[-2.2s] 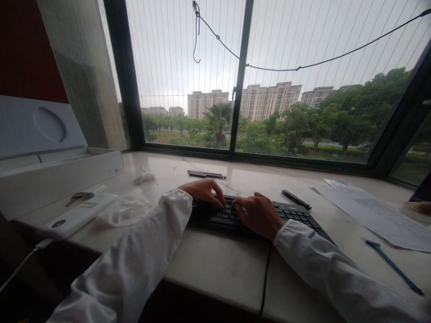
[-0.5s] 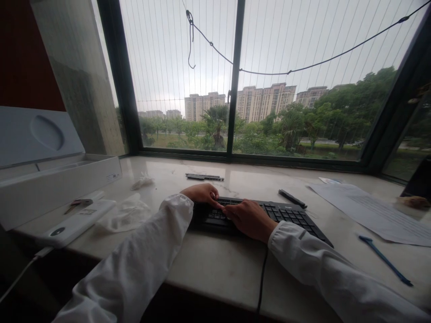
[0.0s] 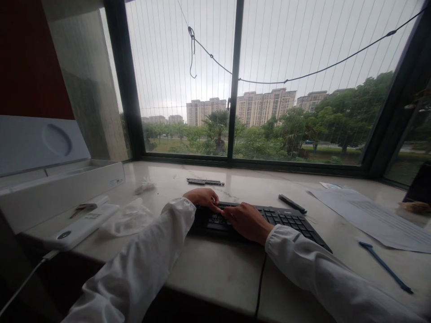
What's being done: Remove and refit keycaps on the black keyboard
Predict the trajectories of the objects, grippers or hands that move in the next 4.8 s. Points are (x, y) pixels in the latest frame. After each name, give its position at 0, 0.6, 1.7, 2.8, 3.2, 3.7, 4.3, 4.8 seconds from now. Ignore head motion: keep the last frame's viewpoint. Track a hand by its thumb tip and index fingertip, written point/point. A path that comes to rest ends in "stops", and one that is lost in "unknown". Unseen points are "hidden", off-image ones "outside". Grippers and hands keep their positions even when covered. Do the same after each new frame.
left hand: (221, 214)/(214, 207) (219, 217)/(212, 207) (195, 187)/(192, 187) (205, 184)/(204, 183) (208, 181)/(206, 181) (215, 187)/(212, 185) (222, 202)/(224, 198) (214, 213)/(218, 209)
right hand: (224, 212)/(227, 218) (224, 216)/(228, 222) (230, 214)/(227, 213) (241, 203)/(241, 206) (242, 203)/(242, 206) (240, 204)/(243, 210) (231, 208)/(236, 215) (229, 211)/(235, 218)

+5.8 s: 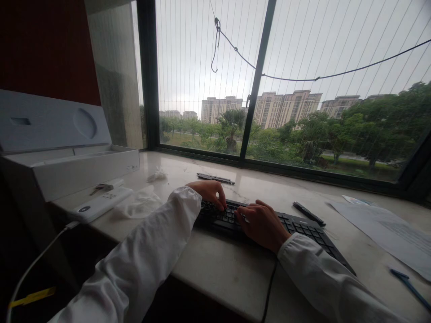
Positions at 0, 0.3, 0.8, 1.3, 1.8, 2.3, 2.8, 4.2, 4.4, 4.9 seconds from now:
small metal prying tool: (245, 219) (246, 219) (245, 219) (245, 220) (245, 220) (236, 218) hidden hidden hidden hidden
right hand: (238, 211)/(242, 220) (238, 212)/(243, 222) (238, 213)/(243, 222) (239, 213)/(243, 222) (239, 213)/(242, 222) (233, 220)/(226, 210) (233, 220)/(226, 210) stops

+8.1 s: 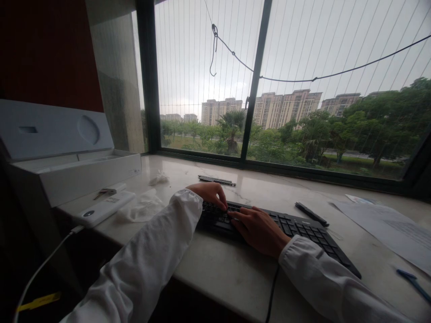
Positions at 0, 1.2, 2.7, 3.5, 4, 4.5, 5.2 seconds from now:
left hand: (226, 210)/(227, 207) (226, 213)/(227, 208) (203, 183)/(200, 181) (216, 183)/(211, 181) (212, 182)/(209, 180) (213, 181)/(210, 183) (216, 181)/(212, 179)
right hand: (235, 221)/(228, 214) (232, 220)/(227, 217) (240, 210)/(242, 215) (248, 212)/(247, 214) stops

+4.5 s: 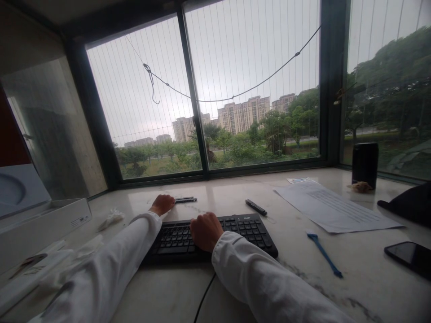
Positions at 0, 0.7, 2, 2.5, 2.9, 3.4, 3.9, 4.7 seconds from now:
left hand: (174, 203)/(172, 206) (171, 204)/(169, 203) (166, 233)/(174, 227) (167, 233)/(175, 226) (166, 235)/(174, 229) stops
right hand: (191, 227)/(195, 230) (191, 226)/(196, 230) (179, 236)/(187, 241) stops

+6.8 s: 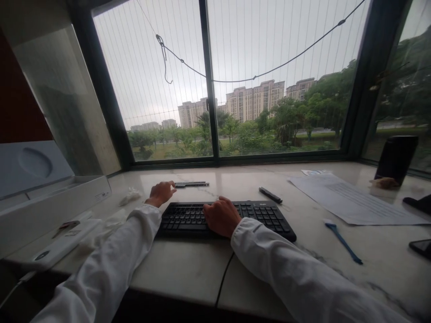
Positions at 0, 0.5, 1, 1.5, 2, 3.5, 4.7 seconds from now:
left hand: (177, 190)/(175, 187) (186, 186)/(184, 185) (188, 181)/(186, 182) (206, 191)/(205, 192) (206, 193)/(207, 193) (208, 199)/(210, 194) (182, 213)/(186, 209)
right hand: (207, 212)/(210, 216) (208, 212)/(210, 214) (208, 212)/(209, 215) (211, 199)/(218, 199) (210, 200)/(215, 200) (212, 197)/(213, 197) (210, 201)/(216, 207)

